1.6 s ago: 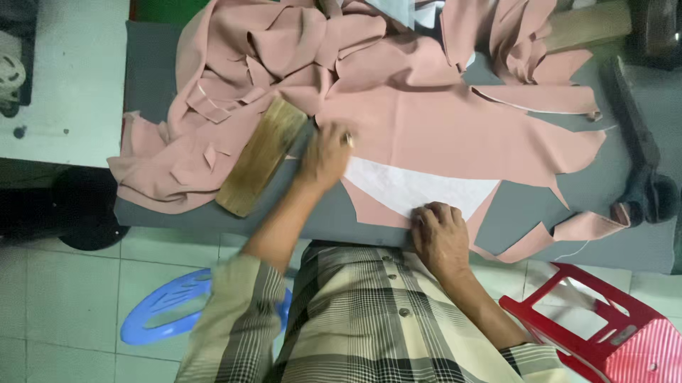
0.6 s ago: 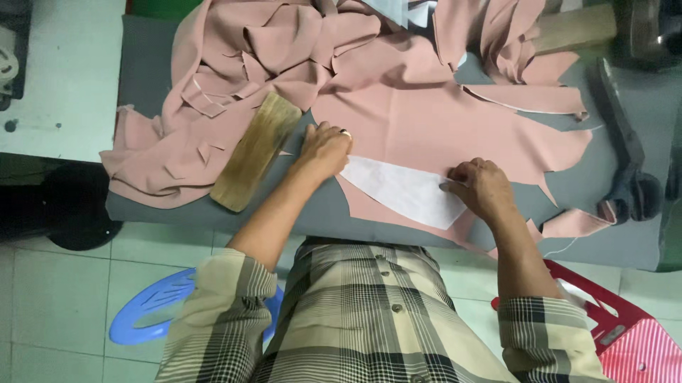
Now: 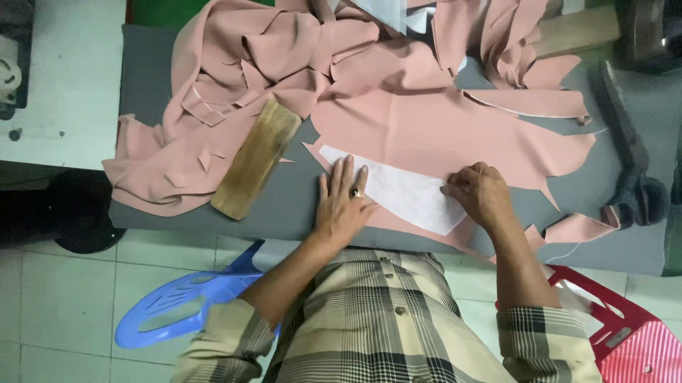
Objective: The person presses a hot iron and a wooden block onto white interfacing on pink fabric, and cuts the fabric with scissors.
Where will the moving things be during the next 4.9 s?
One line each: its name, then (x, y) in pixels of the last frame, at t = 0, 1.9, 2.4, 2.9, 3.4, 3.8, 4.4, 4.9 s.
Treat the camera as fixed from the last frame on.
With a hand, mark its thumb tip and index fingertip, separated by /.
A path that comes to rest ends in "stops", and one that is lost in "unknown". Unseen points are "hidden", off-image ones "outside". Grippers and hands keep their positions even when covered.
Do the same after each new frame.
white interfacing piece: (401, 193) (387, 181) stops
black steam iron: (654, 36) (654, 36) (675, 61) (458, 201) (434, 190) (419, 195) (455, 224) (459, 201)
left hand: (378, 204)/(364, 168) (414, 198)/(403, 200) (387, 207)/(369, 193) (375, 182)/(359, 158) (353, 178)/(338, 152) (358, 180)/(337, 158) (383, 187)/(365, 161) (384, 189)/(366, 161)

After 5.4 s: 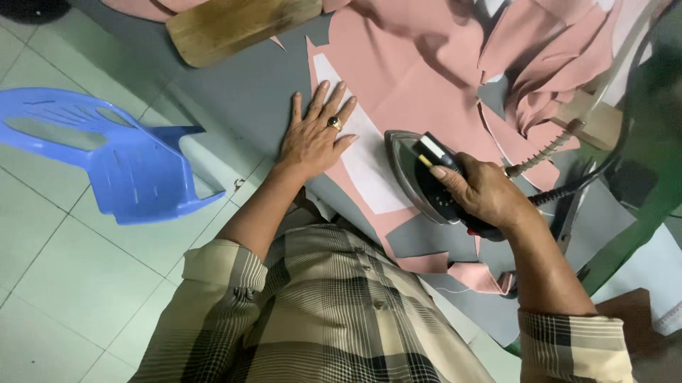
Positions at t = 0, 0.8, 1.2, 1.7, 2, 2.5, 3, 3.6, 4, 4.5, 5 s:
black steam iron: (439, 183) (402, 196) (374, 161) (353, 124) (347, 107) (339, 93) (341, 92) (342, 91) (340, 89) (360, 142) (353, 133)
left hand: (354, 137)/(354, 99) (339, 129)/(330, 90) (324, 131)/(318, 93) (309, 124)/(309, 93) (308, 123)/(306, 93) (306, 118)/(303, 89) (341, 130)/(329, 109) (337, 130)/(333, 101) (342, 128)/(331, 97) (311, 105)/(316, 58) (315, 97)/(320, 50)
right hand: (434, 165)/(449, 177) (392, 179)/(410, 185) (363, 134)/(383, 153) (342, 88)/(364, 118) (331, 70)/(354, 101) (324, 50)/(346, 87) (320, 47)/(345, 85) (322, 44)/(345, 82) (319, 43)/(342, 79) (346, 103)/(362, 134) (348, 112)/(363, 124)

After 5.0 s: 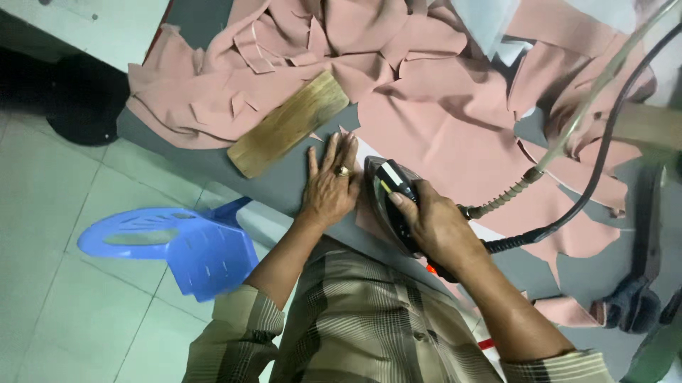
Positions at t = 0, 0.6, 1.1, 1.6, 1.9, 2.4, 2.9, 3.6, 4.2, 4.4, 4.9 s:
black steam iron: (407, 213) (399, 170) (374, 149) (382, 139) (402, 170) (441, 155) (432, 186) (393, 176) (385, 165) (382, 163) (379, 158)
rectangular wooden block: (288, 123) (291, 122) (299, 120) (298, 118) (295, 118) (293, 121) (297, 135) stops
left hand: (358, 176)/(356, 139) (325, 138)/(327, 111) (320, 129)/(309, 76) (323, 129)/(309, 79) (321, 132)/(309, 83) (322, 128)/(310, 81) (322, 143)/(314, 93) (322, 145)/(310, 102) (321, 140)/(304, 98) stops
right hand: (397, 195)/(411, 196) (364, 157)/(384, 172) (351, 125)/(368, 145) (359, 109)/(369, 138) (377, 150)/(394, 167) (431, 130)/(444, 141) (425, 167)/(437, 175) (376, 160)/(396, 168) (365, 148)/(387, 158) (363, 144)/(384, 155) (358, 138)/(380, 152)

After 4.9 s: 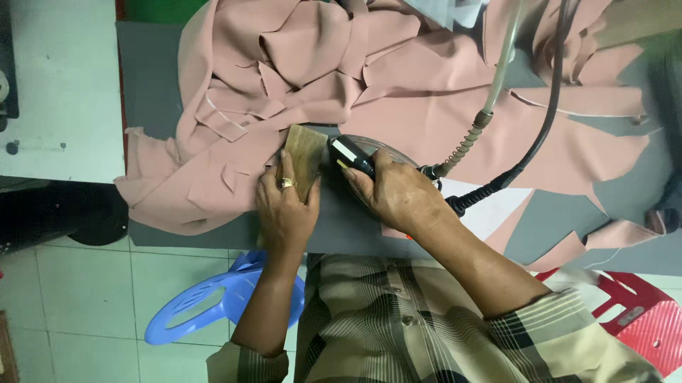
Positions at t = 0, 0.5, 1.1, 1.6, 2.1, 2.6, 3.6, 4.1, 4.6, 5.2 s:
black steam iron: (380, 178) (380, 177) (380, 177) (379, 176) (379, 175) (380, 175) (485, 207) (514, 233) (510, 237) (493, 210)
rectangular wooden block: (293, 185) (292, 184) (293, 184) (292, 183) (292, 182) (292, 182) (358, 186) (391, 189) (386, 184) (355, 173)
left hand: (318, 178)/(284, 150) (317, 179)/(283, 151) (317, 178)/(282, 150) (318, 178)/(283, 150) (317, 178)/(282, 149) (317, 176)/(283, 150) (370, 212)/(390, 178) (400, 218)/(426, 194) (401, 209)/(423, 179) (368, 200)/(394, 167)
right hand: (354, 170)/(378, 169) (351, 170)/(377, 169) (352, 170)/(377, 169) (351, 170)/(376, 168) (351, 169)/(377, 166) (350, 169)/(377, 168) (470, 191)/(481, 204) (525, 214)/(524, 232) (512, 219)/(515, 224) (476, 207)/(486, 207)

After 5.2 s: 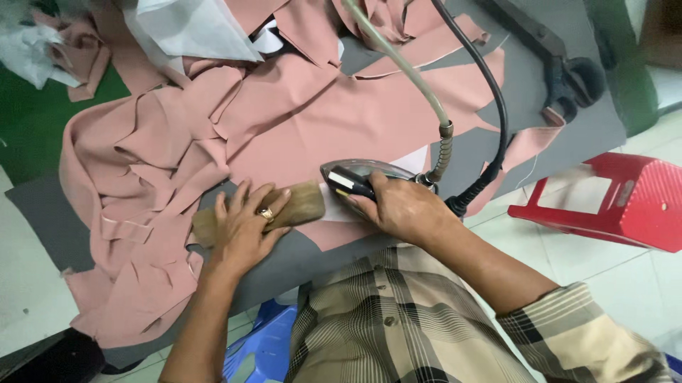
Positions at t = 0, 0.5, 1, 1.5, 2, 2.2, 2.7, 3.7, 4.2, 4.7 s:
black steam iron: (378, 191) (408, 190) (426, 158) (426, 143) (421, 129) (419, 145) (383, 171) (372, 220) (357, 226) (324, 224)
rectangular wooden block: (259, 215) (291, 209) (322, 193) (329, 190) (329, 189) (301, 199) (258, 211) (256, 212) (235, 214) (212, 213)
left hand: (286, 231)/(292, 192) (317, 225)/(322, 188) (347, 209)/(352, 174) (355, 206)/(361, 172) (355, 206)/(360, 170) (328, 211)/(326, 176) (292, 219)/(277, 182) (289, 216)/(274, 181) (267, 210)/(240, 178) (244, 205)/(204, 179)
right hand: (357, 199)/(377, 190) (398, 171)/(421, 181) (424, 133)/(443, 149) (422, 118)/(440, 132) (414, 109)/(433, 116) (404, 151)/(421, 142) (381, 198)/(387, 174) (370, 253)/(382, 229) (341, 255)/(361, 236) (299, 248)/(325, 232)

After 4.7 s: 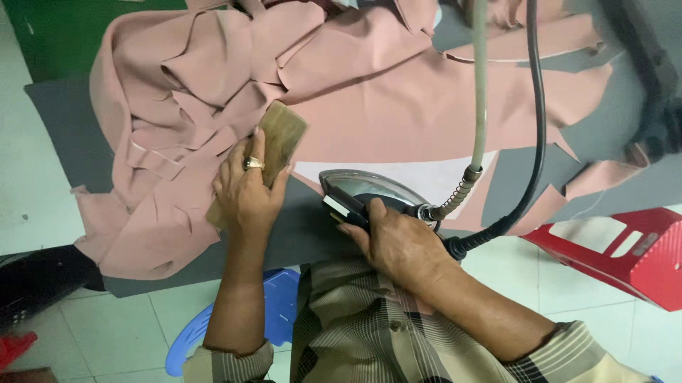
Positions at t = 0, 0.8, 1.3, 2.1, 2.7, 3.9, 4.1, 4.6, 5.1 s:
black steam iron: (378, 211) (341, 198) (356, 198) (408, 198) (421, 188) (496, 175) (500, 171) (514, 150) (524, 134)
rectangular wooden block: (258, 168) (257, 167) (256, 166) (282, 198) (302, 182) (365, 182) (374, 183) (386, 182) (414, 182)
left hand: (291, 167)/(258, 129) (273, 160)/(259, 130) (279, 160)/(256, 129) (314, 209)/(310, 167) (327, 204)/(340, 169) (386, 207)/(404, 174) (394, 207)/(414, 174) (406, 206)/(425, 174) (433, 206)/(455, 172)
right hand: (347, 230)/(375, 218) (301, 218)/(333, 210) (317, 218)/(352, 208) (388, 200)/(413, 205) (396, 181)/(418, 193) (495, 163)/(511, 164) (494, 161)/(510, 159) (506, 151)/(521, 140) (522, 118)/(536, 115)

